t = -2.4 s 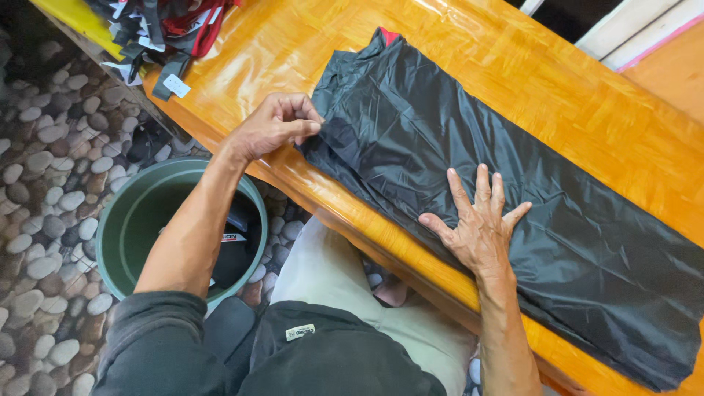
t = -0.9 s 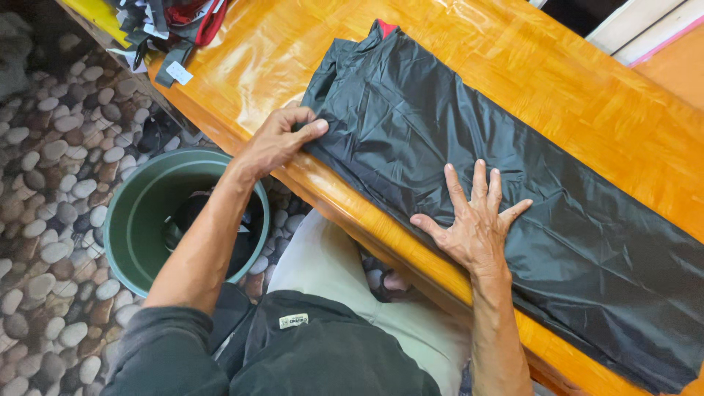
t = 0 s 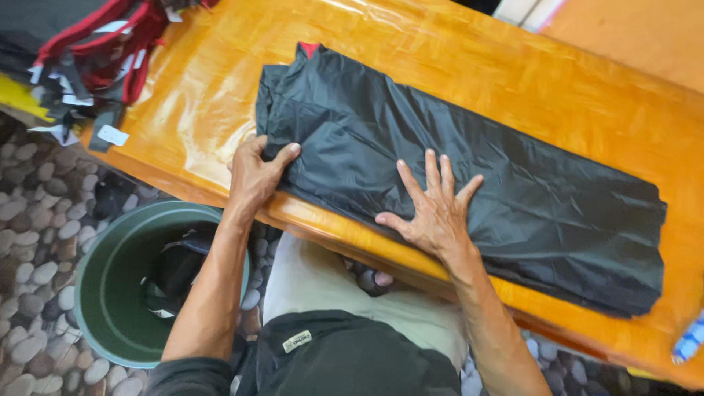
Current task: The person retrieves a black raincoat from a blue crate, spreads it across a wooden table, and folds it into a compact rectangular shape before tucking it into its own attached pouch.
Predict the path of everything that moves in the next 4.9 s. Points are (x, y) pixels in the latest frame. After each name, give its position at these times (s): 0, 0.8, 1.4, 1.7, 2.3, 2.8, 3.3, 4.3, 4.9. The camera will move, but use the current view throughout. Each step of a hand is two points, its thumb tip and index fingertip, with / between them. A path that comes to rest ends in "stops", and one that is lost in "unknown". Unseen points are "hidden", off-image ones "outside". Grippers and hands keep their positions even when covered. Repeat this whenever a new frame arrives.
black raincoat with red trim: (456, 181) (443, 173) (479, 165) (466, 166) (438, 173) (448, 169) (454, 174) (439, 187) (436, 184)
left hand: (297, 153)/(284, 161) (356, 142)/(315, 104) (429, 206)/(422, 140) (426, 207)/(411, 132) (420, 215)/(406, 131) (426, 211)/(400, 133) (404, 216)/(390, 138) (400, 130)/(359, 81) (385, 110)/(334, 71)
right hand: (381, 225)/(400, 171) (378, 243)/(392, 209) (531, 237)/(574, 220) (551, 253)/(605, 243) (400, 152)/(424, 112) (491, 168)/(523, 147) (553, 191)/(595, 179) (551, 194)/(599, 179) (560, 198)/(605, 180)

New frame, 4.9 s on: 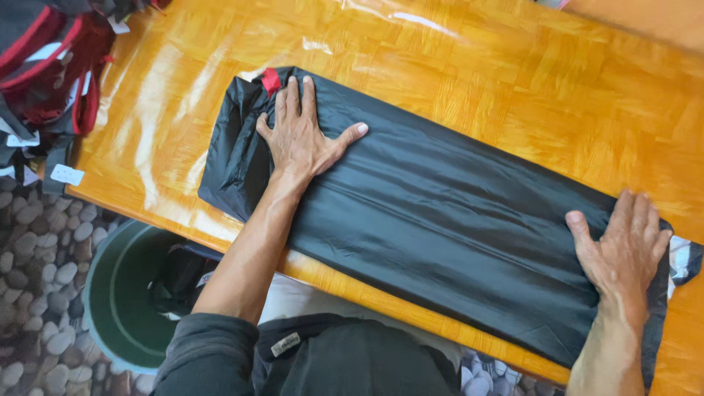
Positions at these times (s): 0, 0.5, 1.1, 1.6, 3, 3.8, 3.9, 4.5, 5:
black raincoat with red trim: (429, 209) (403, 202) (374, 204) (368, 201) (391, 183) (434, 207) (433, 209) (428, 201) (478, 220)
left hand: (366, 132)/(308, 85) (372, 146)/(314, 87) (376, 140)/(309, 81) (374, 140)/(312, 84) (382, 142)/(322, 84) (308, 152)/(292, 105) (307, 146)/(293, 107) (423, 324)/(459, 259) (432, 294)/(457, 254)
right hand: (574, 221)/(632, 198) (481, 93)/(500, 49) (284, 86)/(294, 69) (262, 23)/(251, 23) (578, 226)/(617, 202) (574, 230)/(620, 207) (578, 228)/(623, 207) (578, 229)/(626, 211) (511, 304)/(557, 264)

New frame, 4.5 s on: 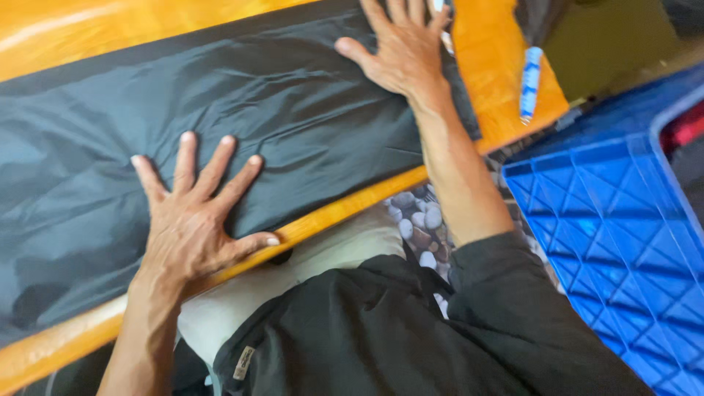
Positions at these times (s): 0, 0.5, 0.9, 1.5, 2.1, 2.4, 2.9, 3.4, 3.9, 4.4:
black raincoat with red trim: (181, 143) (240, 120) (180, 160) (181, 151) (164, 187) (175, 153) (209, 138) (198, 139) (204, 140) (176, 147)
left hand: (279, 249)/(257, 169) (271, 217)/(262, 164) (271, 221)/(259, 163) (268, 230)/(260, 176) (269, 244)/(254, 168) (275, 245)/(271, 180) (274, 245)/(277, 185) (148, 208)/(53, 170) (153, 197)/(16, 169) (291, 230)/(231, 148)
right hand: (341, 52)/(362, 2) (340, 164)/(346, 98) (349, 111)/(360, 44) (197, 90)/(197, 67) (187, 137)/(211, 149) (190, 87)/(166, 49) (321, 145)/(319, 88) (363, 125)/(372, 63) (365, 128)/(374, 68) (356, 124)/(371, 68)

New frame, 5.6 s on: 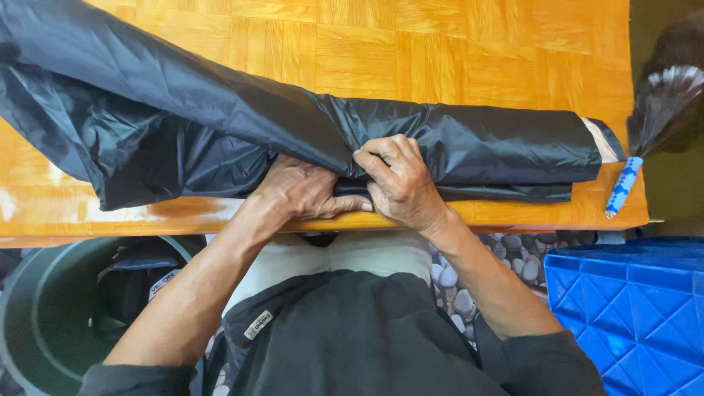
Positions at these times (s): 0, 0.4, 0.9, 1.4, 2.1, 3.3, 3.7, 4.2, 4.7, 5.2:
black raincoat with red trim: (324, 141) (331, 149) (322, 150) (346, 154) (427, 172) (416, 153) (397, 151) (403, 154) (392, 152) (366, 156)
left hand: (366, 211)/(356, 167) (251, 150)/(241, 155) (64, 124)/(98, 84) (111, 134)/(109, 103) unknown
right hand: (371, 175)/(356, 163) (374, 183)/(362, 173) (380, 186)/(356, 171) (369, 205)/(370, 196) (413, 218)/(418, 213) (553, 183)/(563, 174) (542, 197)/(561, 209) (581, 205)/(656, 204) (414, 162)/(431, 119) (503, 158)/(543, 128)

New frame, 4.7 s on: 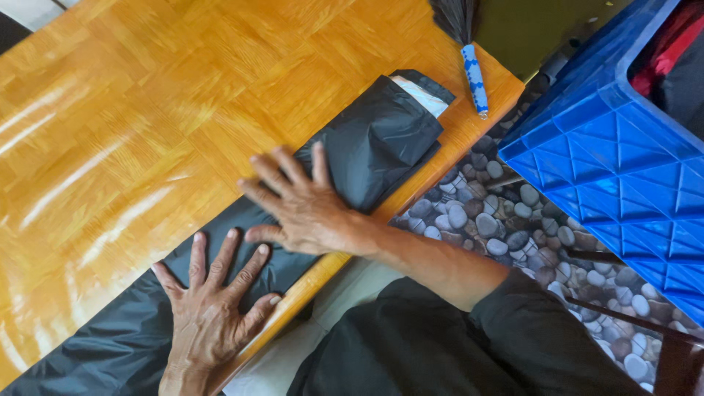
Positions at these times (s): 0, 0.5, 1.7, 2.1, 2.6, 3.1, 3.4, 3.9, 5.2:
black raincoat with red trim: (225, 253) (197, 288) (207, 283) (222, 275) (182, 311) (112, 369) (113, 364) (106, 364) (164, 311)
left hand: (279, 308)/(267, 261) (270, 306)/(224, 247) (83, 352)/outside (181, 307)/(127, 288) (225, 313)/(173, 276) (219, 316)/(156, 291) (220, 310)/(159, 282) (226, 306)/(155, 283) (218, 314)/(170, 272)
right hand: (250, 245)/(240, 191) (317, 172)/(332, 112) (306, 179)/(336, 113) (315, 178)/(341, 112) (58, 284)/(24, 280) outside outside outside (177, 280)/(162, 217)

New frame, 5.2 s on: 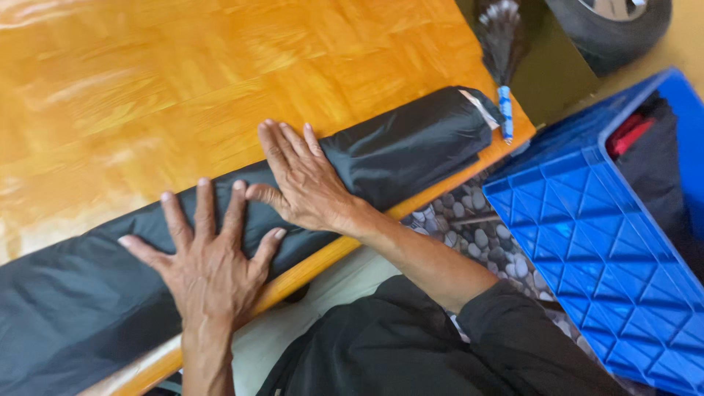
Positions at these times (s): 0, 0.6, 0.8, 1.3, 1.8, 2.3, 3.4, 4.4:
black raincoat with red trim: (225, 225) (247, 178) (251, 174) (264, 182) (262, 186) (270, 180) (206, 212) (191, 212)
left hand: (281, 241)/(243, 190) (263, 202)/(217, 151) (289, 243)/(247, 170) (220, 229)/(157, 182) (133, 252)/outside (386, 190)/(384, 132) (378, 197)/(376, 132) (323, 140)/(341, 123)
right hand: (246, 200)/(249, 137) (337, 120)/(351, 77) (345, 144)/(351, 89) (373, 141)/(389, 94) (376, 148)/(396, 100) (391, 142)/(425, 90) (389, 151)/(398, 134) (373, 190)/(350, 150)

